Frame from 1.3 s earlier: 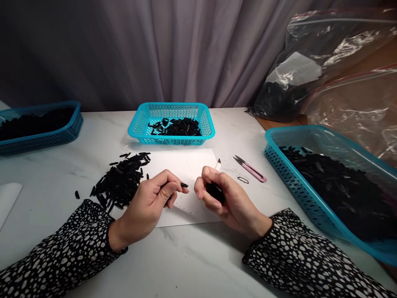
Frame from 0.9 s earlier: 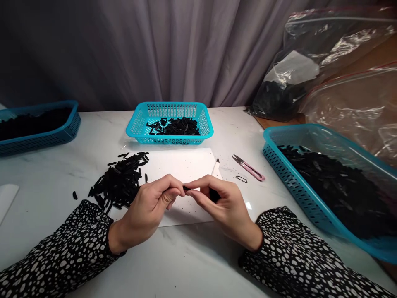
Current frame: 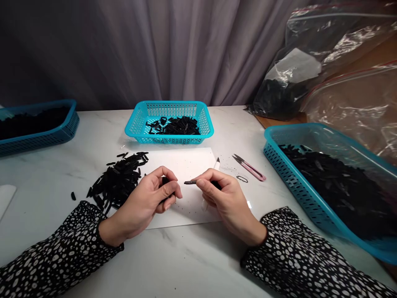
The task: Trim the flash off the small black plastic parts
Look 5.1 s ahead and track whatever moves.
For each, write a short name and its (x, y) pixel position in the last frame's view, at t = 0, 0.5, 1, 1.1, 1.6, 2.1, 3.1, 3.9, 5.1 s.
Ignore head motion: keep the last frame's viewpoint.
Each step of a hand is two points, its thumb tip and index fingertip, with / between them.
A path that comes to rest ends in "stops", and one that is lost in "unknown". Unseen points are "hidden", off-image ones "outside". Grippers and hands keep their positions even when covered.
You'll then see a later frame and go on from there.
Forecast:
small black plastic part: hidden hidden (176, 197) (179, 197) (184, 190) (186, 188) hidden hidden hidden
small black plastic part: hidden hidden hidden hidden hidden (178, 183) (182, 184) (189, 181) (186, 187)
handful of black plastic parts: (215, 185) (214, 185) (205, 201) (206, 202) (217, 194) (217, 193) (213, 197) (216, 188) (213, 191)
left hand: (184, 179)/(174, 185) (179, 180)/(179, 182) (185, 181)/(174, 190) (187, 183)/(175, 192) (182, 180)/(178, 189) (177, 184)/(176, 185) (180, 182)/(176, 184) (178, 178)/(178, 178) (183, 184)/(184, 176)
right hand: (196, 179)/(195, 187) (198, 177)/(200, 188) (178, 201)/(179, 193) (180, 200)/(178, 198) (190, 190)/(187, 192) (190, 190)/(188, 191) (201, 174)/(207, 186) (194, 180)/(195, 190) (191, 186)/(186, 187)

